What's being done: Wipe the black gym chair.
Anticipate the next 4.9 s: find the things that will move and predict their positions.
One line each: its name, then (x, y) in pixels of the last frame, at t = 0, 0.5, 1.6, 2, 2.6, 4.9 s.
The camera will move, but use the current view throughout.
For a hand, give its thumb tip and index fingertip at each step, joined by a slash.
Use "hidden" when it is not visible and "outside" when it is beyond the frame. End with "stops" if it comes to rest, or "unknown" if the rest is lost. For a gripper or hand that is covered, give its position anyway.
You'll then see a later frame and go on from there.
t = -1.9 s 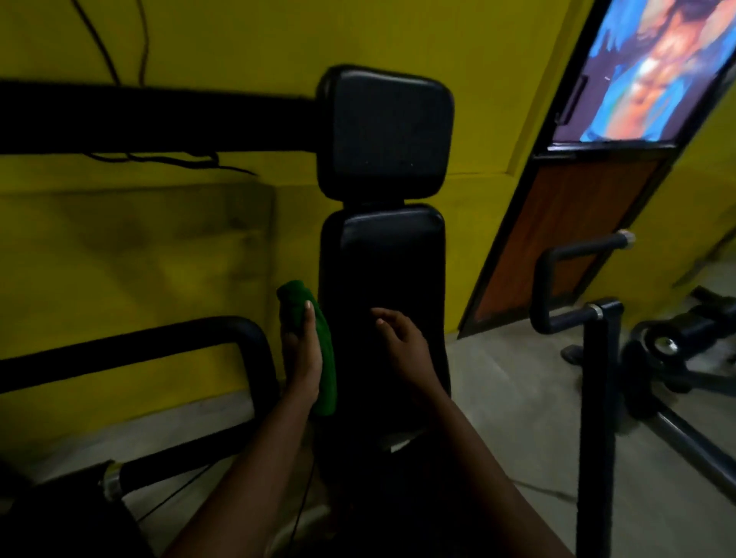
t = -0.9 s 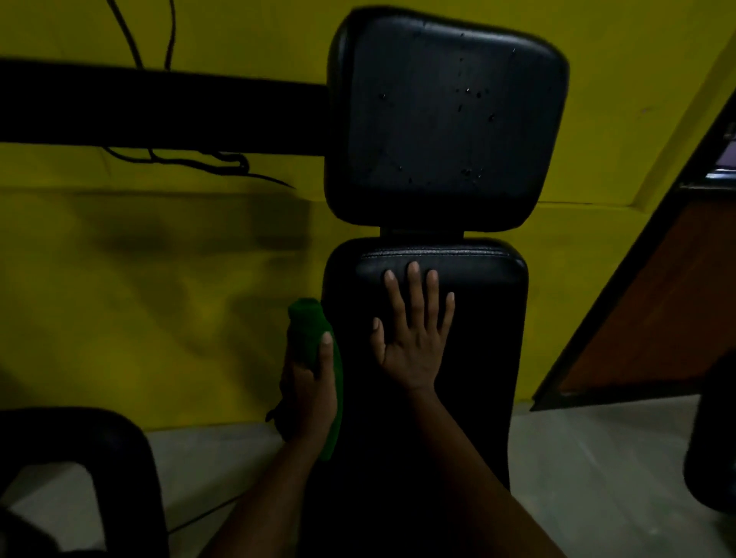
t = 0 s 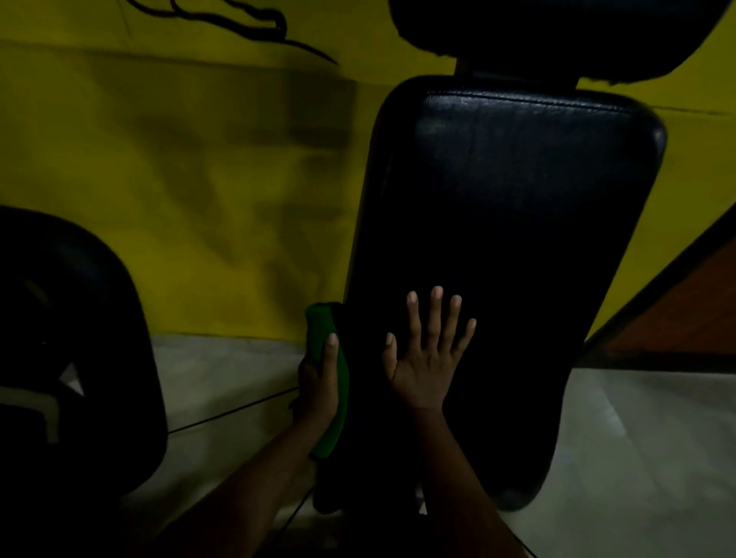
green cleaning cloth: (331, 368) (324, 401) (305, 481) outside (490, 333) (423, 463)
left hand: (342, 334)/(334, 366) (332, 368)/(336, 359) (295, 434)/(307, 436) (295, 484)/(343, 497) (365, 229)/(347, 225) (377, 412)/(354, 362)
right hand: (396, 326)/(424, 285) (374, 401)/(393, 367) (352, 453)/(374, 416) outside/(322, 504) (505, 330)/(568, 318) (412, 465)/(435, 460)

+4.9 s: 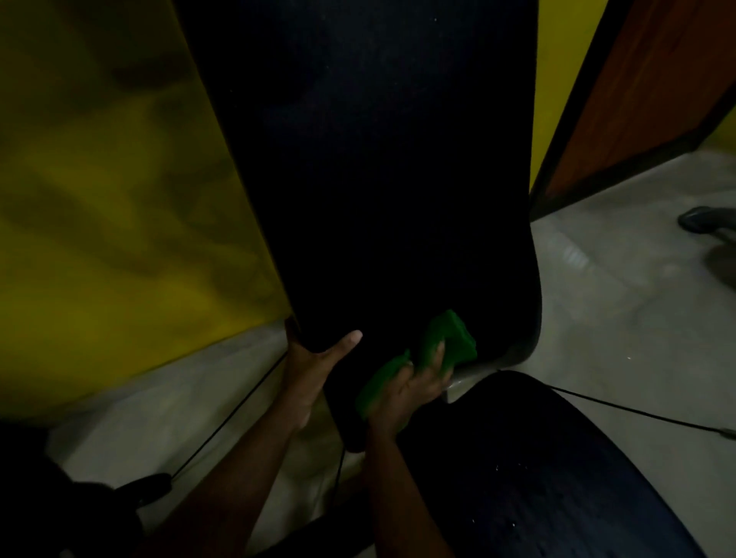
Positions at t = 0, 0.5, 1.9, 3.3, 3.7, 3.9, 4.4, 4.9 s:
green cleaning cloth: (428, 357) (467, 270) (440, 88) hidden hidden hidden outside outside
left hand: (360, 331)/(316, 296) (356, 335)/(311, 303) outside unknown
right hand: (418, 364)/(439, 350) (448, 267)/(483, 229) (452, 42)/outside unknown

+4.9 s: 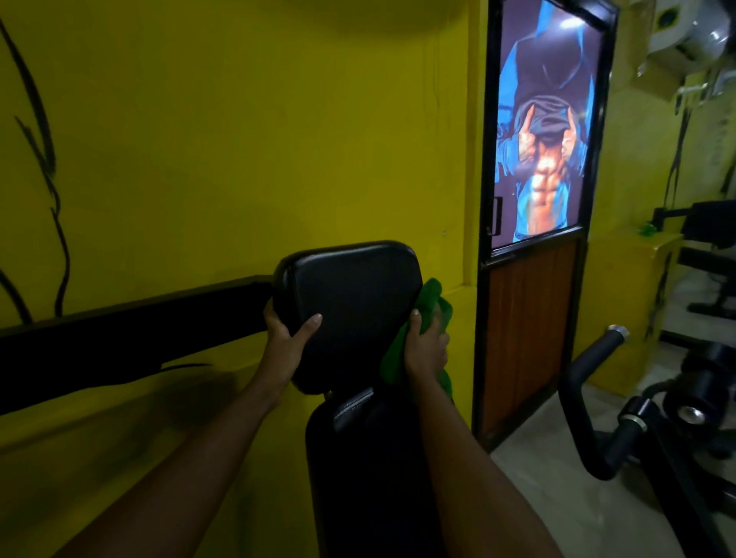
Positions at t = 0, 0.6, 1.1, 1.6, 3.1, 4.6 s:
green cleaning cloth: (423, 328) (383, 328) (335, 297) (330, 361) outside outside
left hand: (319, 316)/(279, 290) (307, 306)/(280, 294) (287, 300)/(304, 292) (266, 322)/(296, 314) outside outside
right hand: (417, 313)/(438, 308) (375, 314)/(397, 293) (308, 288)/(307, 251) (307, 376)/(297, 340) outside/(504, 546) outside

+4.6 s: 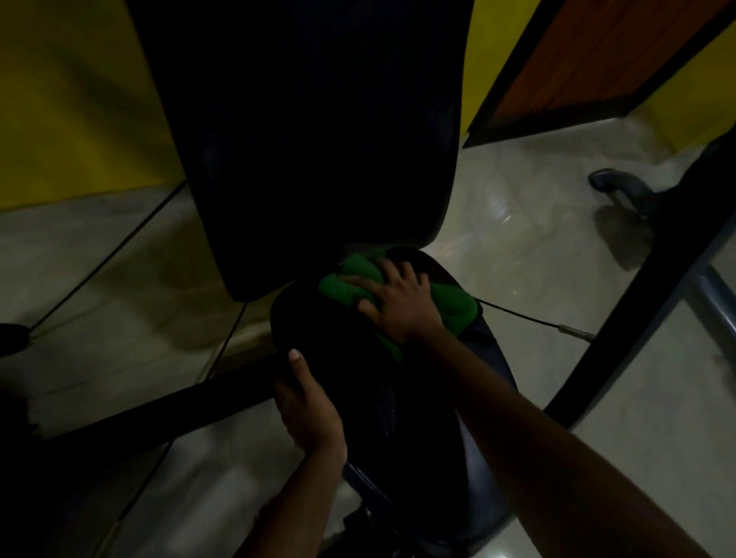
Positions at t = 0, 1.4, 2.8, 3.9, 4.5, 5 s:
green cleaning cloth: (397, 301) (462, 302) (452, 300) (456, 292) (504, 373) (500, 510)
left hand: (289, 353)/(285, 358) (299, 348)/(284, 357) (402, 345)/(387, 309) (403, 342)/(386, 306) (444, 422)/(424, 375) (434, 421)/(417, 373)
right hand: (356, 299)/(344, 272) (419, 285)/(431, 259) (432, 294)/(419, 268) (452, 289)/(464, 263) (497, 363)/(517, 339) (468, 509)/(498, 464)

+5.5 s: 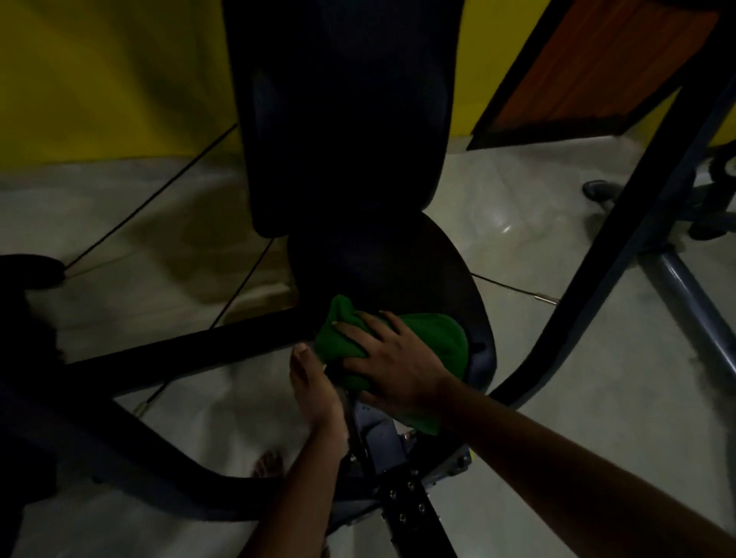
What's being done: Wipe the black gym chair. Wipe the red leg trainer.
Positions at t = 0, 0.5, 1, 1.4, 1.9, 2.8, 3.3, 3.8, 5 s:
green cleaning cloth: (397, 354) (334, 289) (322, 231) (392, 232) (370, 288) hidden hidden hidden hidden
left hand: (299, 347)/(299, 345) (270, 318)/(285, 320) (290, 261)/(293, 275) (295, 260)/(292, 278) (290, 267)/(289, 277) unknown
right hand: (356, 392)/(338, 358) (310, 324)/(302, 311) (288, 238)/(288, 219) (359, 235)/(362, 214) (344, 269)/(338, 233) unknown

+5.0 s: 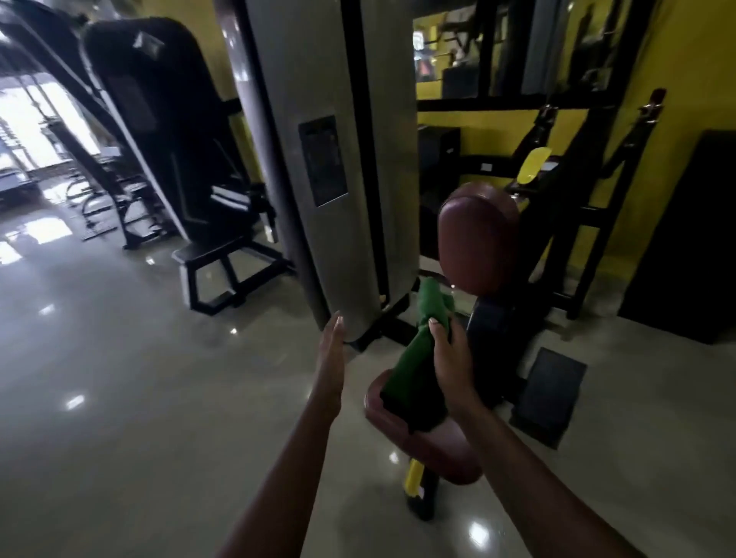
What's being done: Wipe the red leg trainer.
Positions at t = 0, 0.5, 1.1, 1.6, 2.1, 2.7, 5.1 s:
green cleaning cloth: (421, 357) (412, 283) (429, 269) (461, 227) (500, 271) (443, 251) (393, 262)
left hand: (344, 311)/(344, 305) (385, 234)/(391, 233) (442, 202)/(462, 186) (424, 194)/(471, 189) (428, 211)/(458, 183) (427, 197)/(461, 184) (419, 223)/(437, 227)
right hand: (427, 313)/(432, 305) (424, 264)/(446, 262) (436, 259)/(462, 275) (454, 213)/(488, 238) (496, 269)/(514, 281) (445, 237)/(478, 249) (404, 241)/(432, 248)

